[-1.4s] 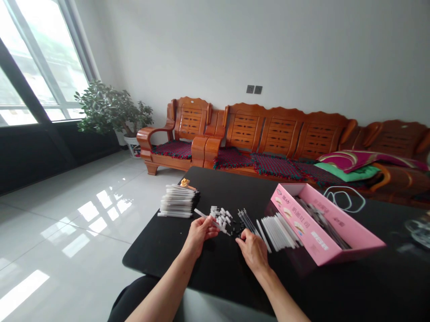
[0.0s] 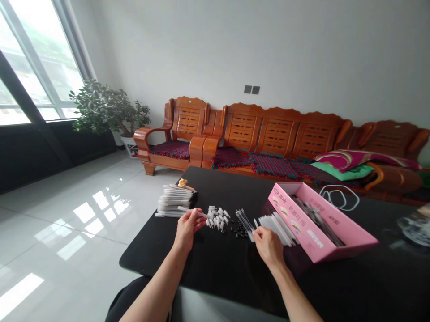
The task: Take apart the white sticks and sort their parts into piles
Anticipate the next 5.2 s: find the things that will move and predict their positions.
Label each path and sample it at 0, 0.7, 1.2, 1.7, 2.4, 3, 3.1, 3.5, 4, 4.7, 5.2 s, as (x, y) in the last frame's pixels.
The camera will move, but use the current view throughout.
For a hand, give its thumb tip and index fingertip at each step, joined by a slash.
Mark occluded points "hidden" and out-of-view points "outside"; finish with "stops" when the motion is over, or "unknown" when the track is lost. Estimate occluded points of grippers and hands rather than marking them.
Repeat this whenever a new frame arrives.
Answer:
white translucent pen stick: (195, 213) (225, 234) (229, 244) (228, 237) (245, 235) (278, 228) (276, 228) hidden hidden hidden hidden
white translucent pen stick: hidden hidden hidden hidden hidden (172, 215) (172, 215) (172, 215) (176, 224) (214, 228) (215, 224)
left hand: (198, 208)/(200, 211) (223, 224)/(225, 221) (224, 226)/(228, 227) (224, 225)/(226, 229) (206, 211)/(209, 214) (208, 220)/(206, 211) (202, 218)/(202, 210) (180, 217)/(181, 217) (186, 225)/(187, 223) (225, 235)/(231, 237) (218, 219)/(222, 225)
right hand: (255, 232)/(256, 240) (231, 238)/(227, 247) (231, 238)/(222, 249) (231, 237)/(227, 248) (244, 233)/(241, 236) (273, 226)/(272, 221) (271, 225)/(269, 220) (266, 224)/(265, 222) (260, 226)/(259, 222) (232, 232)/(228, 246) (234, 233)/(229, 244)

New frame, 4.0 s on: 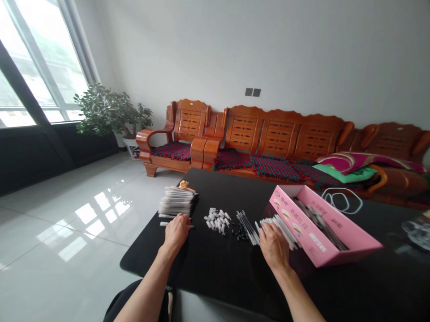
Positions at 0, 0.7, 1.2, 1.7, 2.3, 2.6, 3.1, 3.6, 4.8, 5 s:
white translucent pen stick: (177, 225) (215, 230) (216, 226) (216, 226) (217, 227) (217, 227) (218, 227) (217, 227) (210, 224) (213, 225)
left hand: (187, 227)/(188, 225) (226, 238)/(232, 240) (219, 221)/(223, 228) (219, 221)/(222, 228) (219, 221)/(223, 229) (219, 221)/(223, 229) (219, 221)/(223, 229) (218, 221)/(222, 228) (212, 218)/(215, 223) (217, 220)/(219, 225)
right hand: (262, 229)/(260, 224) (233, 234)/(229, 248) (235, 235)/(231, 247) (234, 238)/(232, 247) (236, 235)/(233, 248) (235, 237)/(233, 247) (235, 236)/(232, 249) (235, 236)/(232, 246) (245, 232)/(243, 234) (236, 237)/(233, 242)

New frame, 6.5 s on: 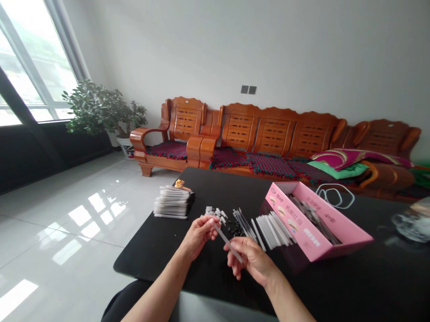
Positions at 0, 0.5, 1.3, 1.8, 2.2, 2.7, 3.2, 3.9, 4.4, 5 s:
white translucent pen stick: (228, 243) (226, 239) (228, 239) (230, 247) (256, 235) (267, 230) (266, 229) hidden hidden hidden
white translucent pen stick: hidden hidden hidden hidden hidden hidden (170, 215) (170, 216) (170, 226) (209, 229)
left hand: (217, 221)/(221, 221) (218, 222)/(222, 226) (219, 221)/(221, 226) (222, 225)/(224, 230) (205, 214)/(206, 218) (209, 220)/(208, 221) (204, 223)/(203, 215) (181, 220)/(184, 217) (185, 223)/(186, 224) (222, 236)/(227, 239)
right hand: (233, 241)/(225, 248) (227, 237)/(224, 249) (226, 237)/(226, 246) (230, 238)/(222, 250) (252, 231)/(251, 237) (263, 228)/(261, 225) (262, 230)/(260, 226) (259, 230)/(257, 226) (250, 231)/(247, 229) (229, 234)/(225, 246)

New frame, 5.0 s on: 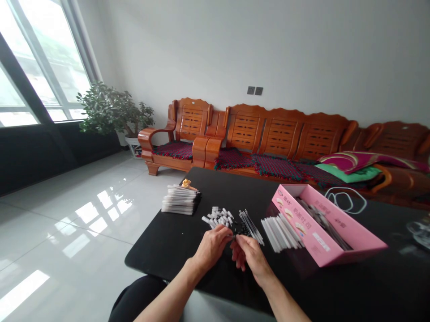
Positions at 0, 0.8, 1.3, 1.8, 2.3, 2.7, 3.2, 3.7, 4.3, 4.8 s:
white translucent pen stick: (218, 229) (219, 225) (219, 225) (218, 225) (219, 225) (207, 219) (215, 223) (215, 224) (206, 215) (234, 237)
thin pen refill: hidden hidden hidden hidden hidden hidden hidden (231, 236) (251, 226) hidden
left hand: (230, 236)/(234, 240) (218, 218)/(219, 222) (218, 218)/(219, 222) (218, 218)/(219, 222) (219, 218)/(219, 222) (209, 214)/(210, 218) (215, 216)/(215, 220) (214, 216)/(215, 220) (206, 211)/(206, 212) (230, 228)/(233, 225)
right hand: (237, 234)/(232, 247) (234, 238)/(232, 248) (234, 239)/(233, 245) (236, 236)/(233, 247) (235, 237)/(233, 246) (241, 239)/(241, 246) (242, 232)/(240, 231) (235, 238)/(233, 244) (260, 236)/(259, 242) (238, 238)/(232, 245)

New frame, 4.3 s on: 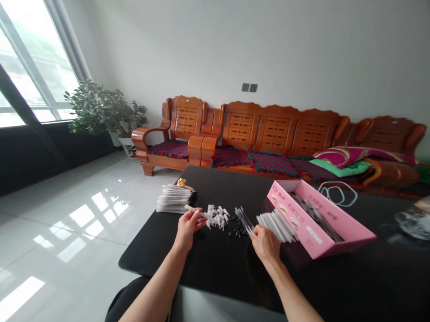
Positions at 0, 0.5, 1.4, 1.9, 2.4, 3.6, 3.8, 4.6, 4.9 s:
white translucent pen stick: (201, 214) (229, 234) (236, 237) (276, 227) (274, 228) hidden hidden hidden hidden
white translucent pen stick: hidden hidden hidden hidden hidden (174, 215) (174, 216) (175, 222) (197, 222)
left hand: (201, 210)/(201, 210) (224, 225)/(228, 222) (202, 208)/(204, 209) (207, 218)/(206, 214) (203, 219)/(203, 213) (182, 221)/(186, 220) (184, 222)/(186, 222) (187, 223)/(188, 224) (213, 224)/(214, 227)
right hand: (256, 232)/(255, 238) (233, 235)/(227, 241) (234, 236)/(232, 241) (272, 224)/(270, 221) (273, 225)/(268, 222) (259, 226)/(256, 225) (258, 226)/(255, 224) (254, 226)/(251, 225) (236, 228)/(233, 238)

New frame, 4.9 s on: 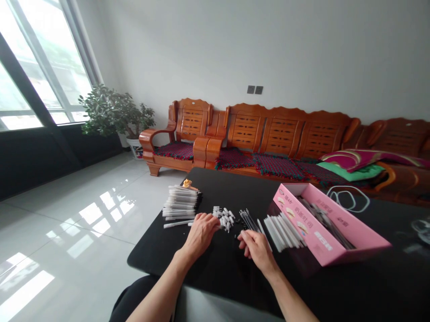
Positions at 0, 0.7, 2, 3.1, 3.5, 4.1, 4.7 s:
white translucent pen stick: (204, 224) (230, 226) (223, 224) (222, 224) (222, 225) (217, 223) (217, 223)
thin pen refill: hidden hidden hidden hidden (234, 238) (249, 226) (258, 228)
left hand: (219, 226)/(220, 229) (221, 224)/(223, 212) (226, 221)/(227, 225) (225, 221)/(227, 225) (225, 223)/(225, 228) (220, 219)/(220, 223) (221, 219)/(221, 224)
right hand: (243, 231)/(239, 240) (244, 229)/(240, 242) (240, 236)/(237, 245) (241, 234)/(235, 245) (237, 243)/(238, 247) (256, 235)/(255, 238) (267, 234)/(265, 237)

